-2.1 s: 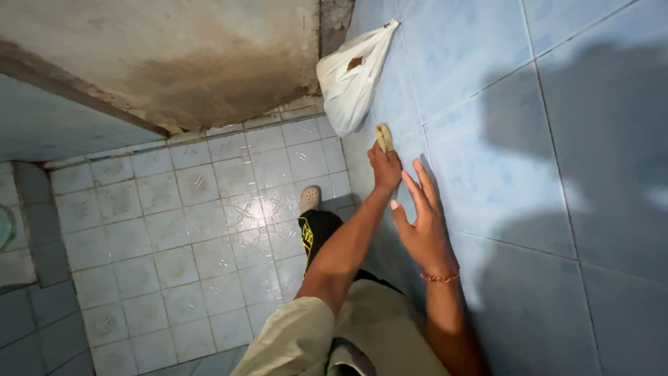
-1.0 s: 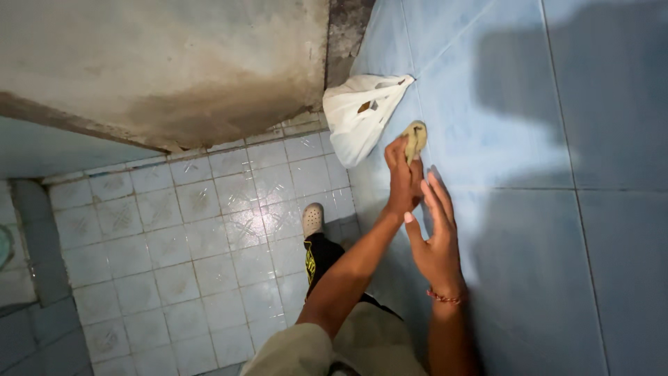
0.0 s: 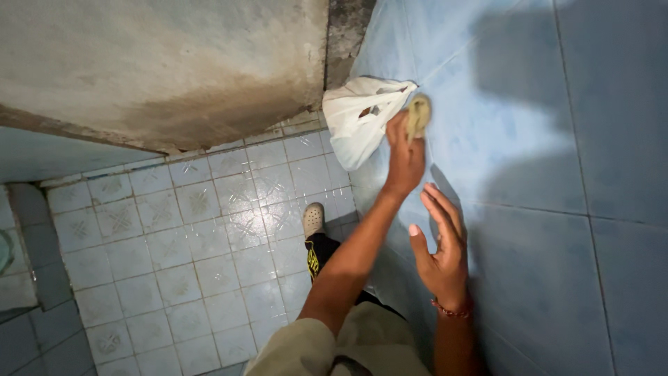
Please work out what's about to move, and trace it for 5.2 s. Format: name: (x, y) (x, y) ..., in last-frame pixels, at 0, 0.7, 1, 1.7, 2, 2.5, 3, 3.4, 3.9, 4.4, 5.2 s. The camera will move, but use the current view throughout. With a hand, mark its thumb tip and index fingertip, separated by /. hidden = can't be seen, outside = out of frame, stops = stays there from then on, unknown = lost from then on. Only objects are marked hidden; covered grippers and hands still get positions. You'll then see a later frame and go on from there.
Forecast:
yellow cleaning cloth: (417, 117) (424, 172) (381, 185) (404, 199) (401, 200) (443, 216) (471, 270) outside outside outside outside
left hand: (418, 134)/(411, 110) (425, 190)/(415, 169) (389, 193)/(381, 178) (419, 211)/(409, 198) (411, 207)/(405, 203) (460, 234)/(449, 212) (482, 296)/(467, 262) outside/(642, 371) outside outside outside
right hand: (413, 224)/(424, 194) (417, 231)/(426, 202) (419, 235)/(426, 207) (422, 239)/(426, 212) (427, 244)/(431, 217) (473, 272)/(483, 244) (486, 345)/(496, 320) outside outside outside outside

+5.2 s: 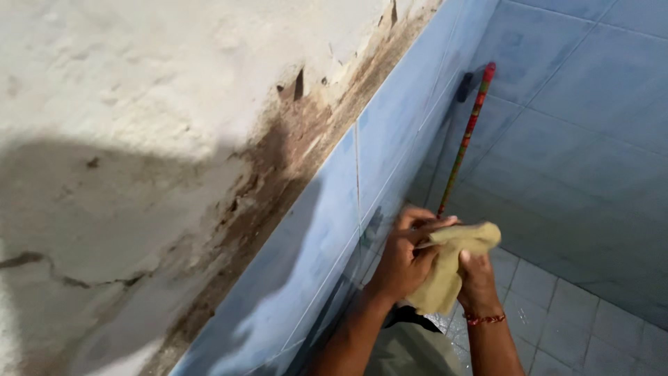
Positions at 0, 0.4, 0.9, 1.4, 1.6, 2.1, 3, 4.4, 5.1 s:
yellow cleaning cloth: (449, 263) (434, 261) (394, 182) (363, 155) (340, 185) (352, 164) (384, 157) (380, 171) (380, 177)
left hand: (445, 242)/(449, 224) (428, 232)/(429, 234) (364, 275)/(368, 274) (373, 270)/(374, 277) (378, 275)/(377, 286) (370, 276)/(363, 284) (363, 259)/(364, 261) (364, 259)/(367, 258) (366, 260)/(369, 259)
right hand: (464, 251)/(456, 225) (432, 272)/(436, 241) (361, 232)/(370, 208) (341, 191)/(374, 116) (327, 229)/(343, 177) (339, 200)/(355, 156) (373, 161)/(387, 121) (378, 175)/(389, 141) (377, 189)/(390, 154)

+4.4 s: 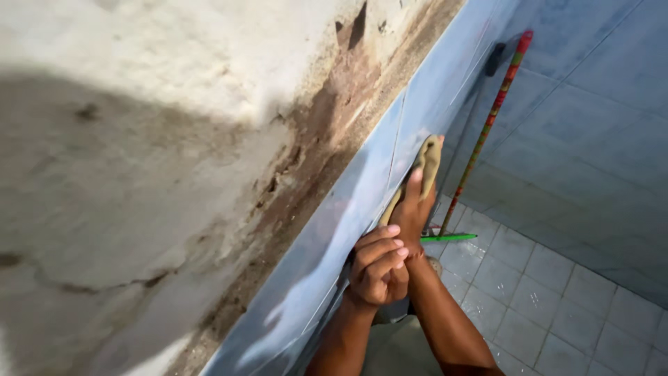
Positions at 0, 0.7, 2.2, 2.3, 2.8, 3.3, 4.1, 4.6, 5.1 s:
yellow cleaning cloth: (423, 172) (421, 178) (362, 202) (395, 166) (360, 200) (348, 190) (374, 142) (368, 185) (434, 137)
left hand: (397, 254)/(401, 253) (398, 256)/(402, 254) (355, 266)/(359, 270) (350, 265)/(355, 268) (348, 264)/(351, 267) (359, 277)/(357, 281) (370, 273)/(374, 277) (378, 278)/(380, 281) (382, 267)/(385, 262)
right hand: (421, 175)/(436, 145) (417, 189)/(434, 157) (358, 202)/(357, 171) (384, 172)/(410, 140) (345, 220)/(368, 183) (338, 218)/(341, 200) (358, 168)/(376, 132) (361, 197)/(374, 176) (426, 143)/(446, 112)

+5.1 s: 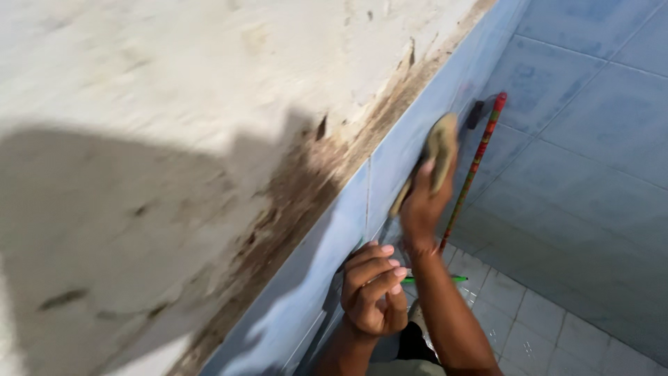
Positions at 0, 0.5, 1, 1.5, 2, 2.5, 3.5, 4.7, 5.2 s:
yellow cleaning cloth: (436, 157) (438, 170) (400, 200) (397, 197) (451, 140) (449, 155) (366, 230) (408, 178) (389, 208)
left hand: (393, 278)/(397, 273) (394, 287)/(397, 287) (395, 300)/(401, 302) (401, 298)/(403, 306) (392, 295)/(397, 301) (389, 296)/(396, 297) (378, 310)/(382, 314) (368, 282)/(376, 281) (369, 285)/(375, 285)
right hand: (429, 161)/(447, 134) (429, 168)/(445, 144) (383, 215)/(406, 190) (392, 205)/(406, 178) (440, 160)/(472, 124) (439, 156)/(465, 124) (359, 248)/(365, 233) (402, 180)/(414, 160) (379, 211)/(395, 191)

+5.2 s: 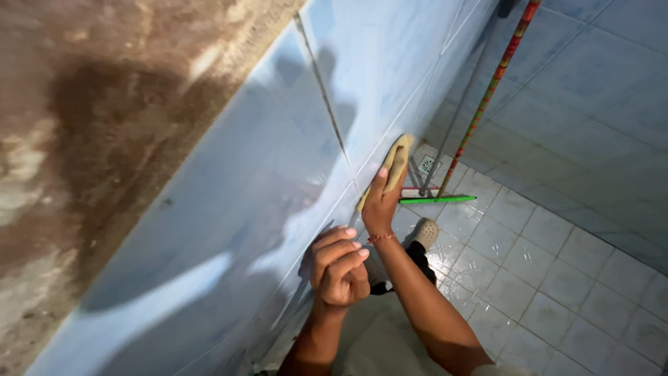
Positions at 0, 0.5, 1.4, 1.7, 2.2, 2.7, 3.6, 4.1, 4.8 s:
yellow cleaning cloth: (394, 165) (365, 186) (397, 161) (420, 154) (426, 135) (410, 163) (400, 190) (398, 184) (409, 170)
left hand: (356, 251)/(361, 252) (352, 257)/(357, 260) (358, 255)/(364, 259) (368, 252)/(373, 254) (373, 249)/(379, 247) (373, 251)/(379, 250) (357, 261)/(365, 259) (351, 266)/(355, 267) (352, 256)/(358, 256)
right hand: (381, 169)/(401, 145) (353, 204)/(375, 182) (374, 187)/(394, 157) (409, 158)/(424, 141) (412, 140)/(430, 121) (397, 178)/(418, 154) (389, 196)/(402, 180) (371, 198)/(407, 177) (401, 170)/(417, 164)

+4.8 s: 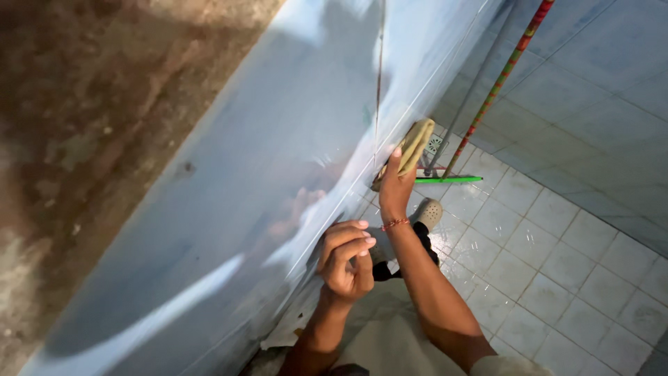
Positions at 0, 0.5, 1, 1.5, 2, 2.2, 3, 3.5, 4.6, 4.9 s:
yellow cleaning cloth: (411, 148) (387, 149) (403, 146) (388, 161) (378, 169) (379, 171) (380, 182) (382, 188) (405, 173) (404, 169)
left hand: (360, 238)/(367, 238) (363, 244)/(368, 245) (359, 245)/(364, 246) (365, 248)/(368, 250) (367, 241)/(373, 240) (369, 225)/(374, 221) (367, 230)/(372, 220) (365, 234)/(370, 227) (383, 229)/(390, 223) (383, 226)/(390, 220)
right hand: (403, 148)/(420, 142) (367, 177)/(402, 143) (386, 157)/(407, 134) (367, 182)/(384, 158) (374, 183)/(380, 170) (370, 186)/(369, 179) (372, 187)/(368, 190) (379, 188)/(372, 187) (397, 185)/(400, 176) (396, 173)/(398, 173)

